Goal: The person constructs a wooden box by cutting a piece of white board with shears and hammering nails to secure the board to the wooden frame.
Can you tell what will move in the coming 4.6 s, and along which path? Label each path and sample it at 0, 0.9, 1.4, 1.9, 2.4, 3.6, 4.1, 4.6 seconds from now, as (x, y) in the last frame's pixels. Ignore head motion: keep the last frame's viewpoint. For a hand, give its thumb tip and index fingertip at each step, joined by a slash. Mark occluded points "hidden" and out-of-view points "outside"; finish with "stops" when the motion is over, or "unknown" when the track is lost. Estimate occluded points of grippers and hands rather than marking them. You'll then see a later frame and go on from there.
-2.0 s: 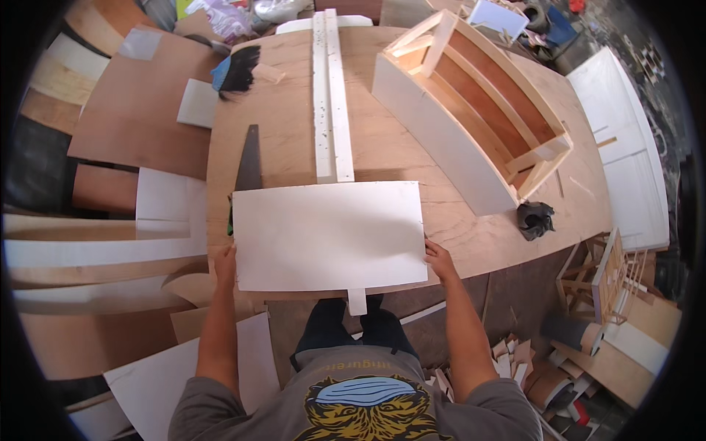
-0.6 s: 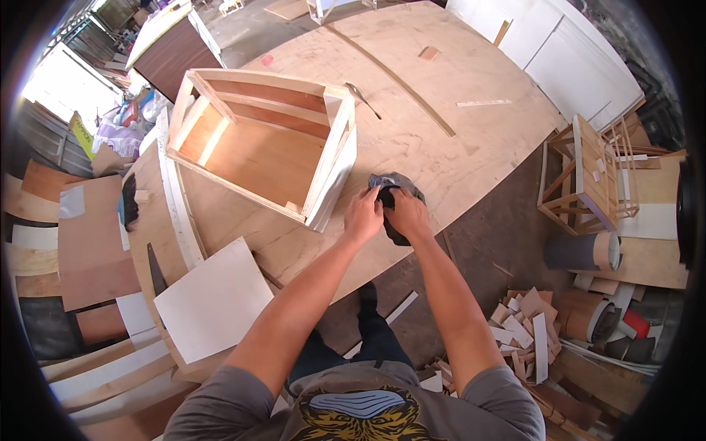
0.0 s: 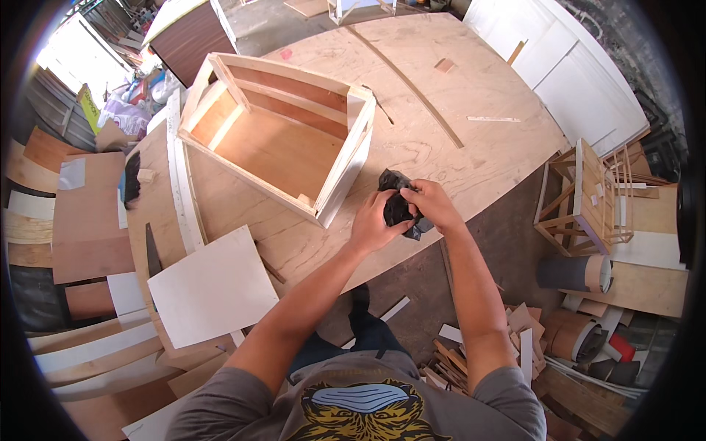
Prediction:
larger black plastic bag: (398, 207) (383, 210) (383, 212) (382, 213) (327, 257) (313, 262) (308, 261) (292, 260)
smaller black plastic bag: (408, 209) (408, 209) (408, 209) (408, 209) (408, 209) (408, 209) (413, 204) (390, 195)
left hand: (402, 215)/(393, 190) (361, 207)/(358, 189) (358, 227)/(357, 206) (359, 233)/(357, 212) (309, 286)/(294, 272) (315, 277)/(304, 266) (311, 270)/(299, 257) (272, 273)/(267, 268)
right hand: (405, 191)/(404, 199) (402, 226)/(406, 193) (398, 239)/(407, 189) (397, 241)/(407, 190) (350, 277)/(347, 226) (345, 265)/(330, 261) (398, 222)/(413, 183) (384, 214)/(395, 199)

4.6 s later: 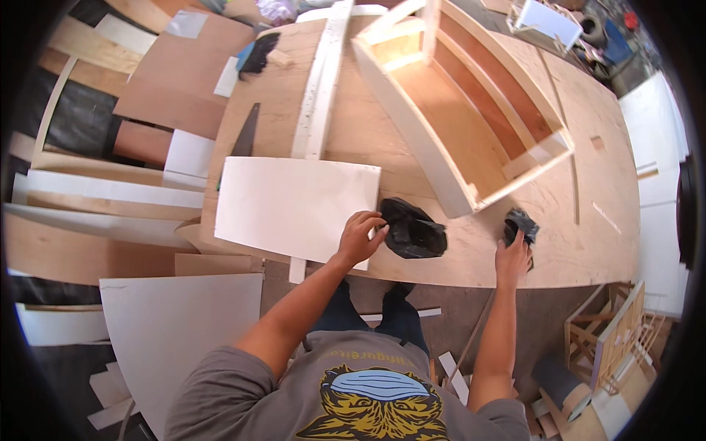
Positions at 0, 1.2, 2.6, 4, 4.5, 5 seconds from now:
white rectangular board: (298, 209) (293, 202) (284, 205) (295, 208) (282, 203) (282, 203)
smaller black plastic bag: (521, 229) (520, 244) stops
black pliers: hidden hidden (252, 175) (346, 219) (366, 201) (368, 197)
hand saw with green handle: (243, 143) (243, 143) (267, 108) (274, 104) stops
left hand: (383, 229)/(382, 221) (233, 221)/(234, 232) (249, 232)/(252, 238) (226, 206)/(218, 206) (320, 203)/(313, 179) unknown
right hand: (505, 241)/(520, 234) (277, 204)/(280, 188) (257, 146)/(266, 141) (344, 215)/(347, 219) (368, 200)/(376, 196) (369, 195)/(380, 189)

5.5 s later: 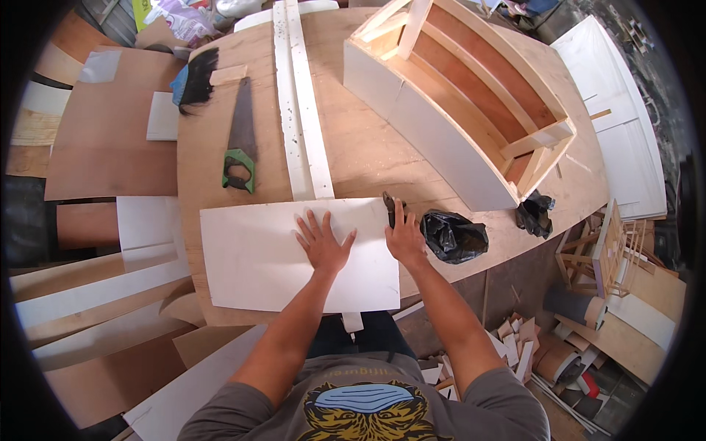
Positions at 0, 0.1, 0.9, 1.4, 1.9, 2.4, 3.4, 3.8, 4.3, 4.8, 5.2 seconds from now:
black pliers: (393, 209) (393, 208) (390, 207) (392, 211) (393, 214) (396, 215) (460, 253) (434, 248) (356, 221) (354, 212) (352, 211)
left hand: (353, 232)/(323, 210) (364, 231)/(322, 209) stops
right hand: (385, 227)/(400, 199) (384, 227)/(402, 200) (380, 223)/(399, 201) (398, 227)/(402, 201) (398, 226)/(403, 207) (395, 226)/(400, 228) (459, 250)/(458, 257) (436, 246)/(435, 257) (358, 220)/(370, 222) (349, 227)/(367, 208) (347, 226)/(364, 212)

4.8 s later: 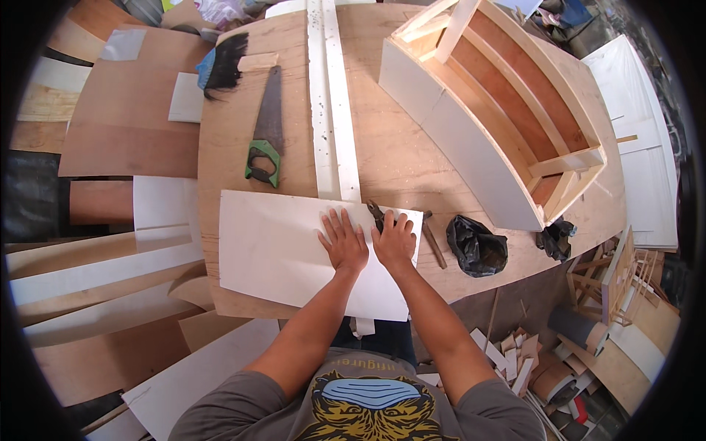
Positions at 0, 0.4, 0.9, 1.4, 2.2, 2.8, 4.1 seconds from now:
black pliers: (377, 216) (376, 214) (376, 213) (373, 210) (476, 256) (475, 266) (410, 265)
left hand: (358, 229)/(341, 211) (365, 228)/(346, 209) (367, 227)/(359, 208) unknown
right hand: (371, 230)/(391, 214) (369, 229)/(387, 217) (368, 228)/(387, 217) (366, 225)/(386, 216) (464, 254)/(470, 255) (474, 264)/(474, 269) (408, 278)/(421, 265)

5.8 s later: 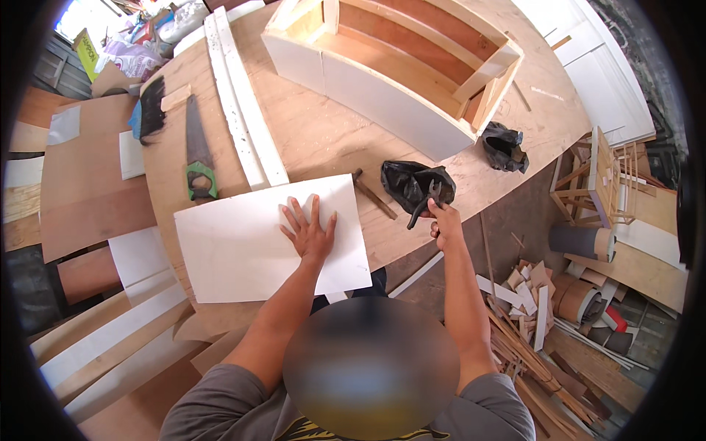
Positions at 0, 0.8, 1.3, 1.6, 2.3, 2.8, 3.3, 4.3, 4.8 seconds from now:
white rectangular board: (272, 241) (272, 241) (272, 241) (272, 241) (272, 241) (271, 248) (278, 241) (291, 241) (291, 241)
black pliers: (428, 202) (374, 273) (373, 273) (371, 273) (431, 202) (366, 219) (279, 223) (261, 213) (260, 208)
left hand: (333, 217)/(314, 197) (322, 205)/(303, 187) (325, 230)/(306, 210) (333, 231)/(312, 209) (331, 232)/(310, 210) (322, 236)/(303, 216) (214, 246)/(193, 249) (227, 247)/(205, 251) (253, 233)/(234, 224)
right hand: (428, 200)/(429, 208) (375, 278)/(381, 275) (380, 291)/(386, 272) (383, 292)/(387, 279) (427, 199)/(433, 206) (359, 226)/(369, 221) (274, 233)/(291, 229) (257, 209)/(272, 208) (262, 224)/(270, 196)

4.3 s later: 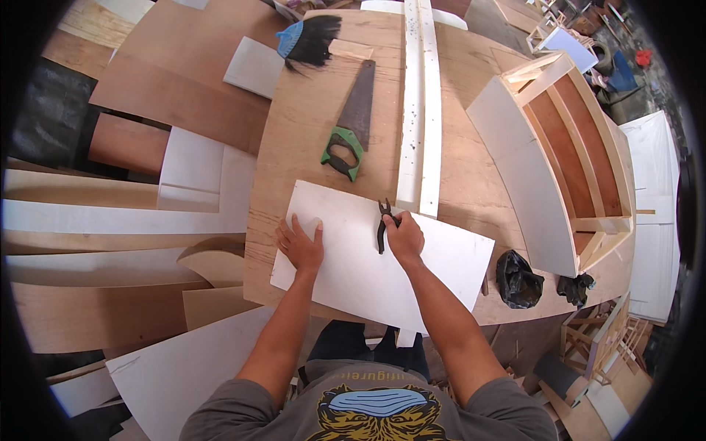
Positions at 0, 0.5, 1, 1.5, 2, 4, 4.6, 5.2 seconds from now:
black pliers: (385, 222) (387, 216) (386, 212) (408, 211) (512, 293) (311, 200) stops
left hand: (322, 227)/(294, 215) (362, 233)/(346, 212) (376, 231)/(365, 211) (378, 231)/(364, 210) unknown
right hand: (385, 217)/(397, 223) (378, 231)/(403, 213) (380, 230)/(398, 219) (401, 221)/(413, 218) (506, 283)/(510, 286) (308, 215)/(324, 200) (304, 213)/(319, 204) (303, 207)/(321, 200)

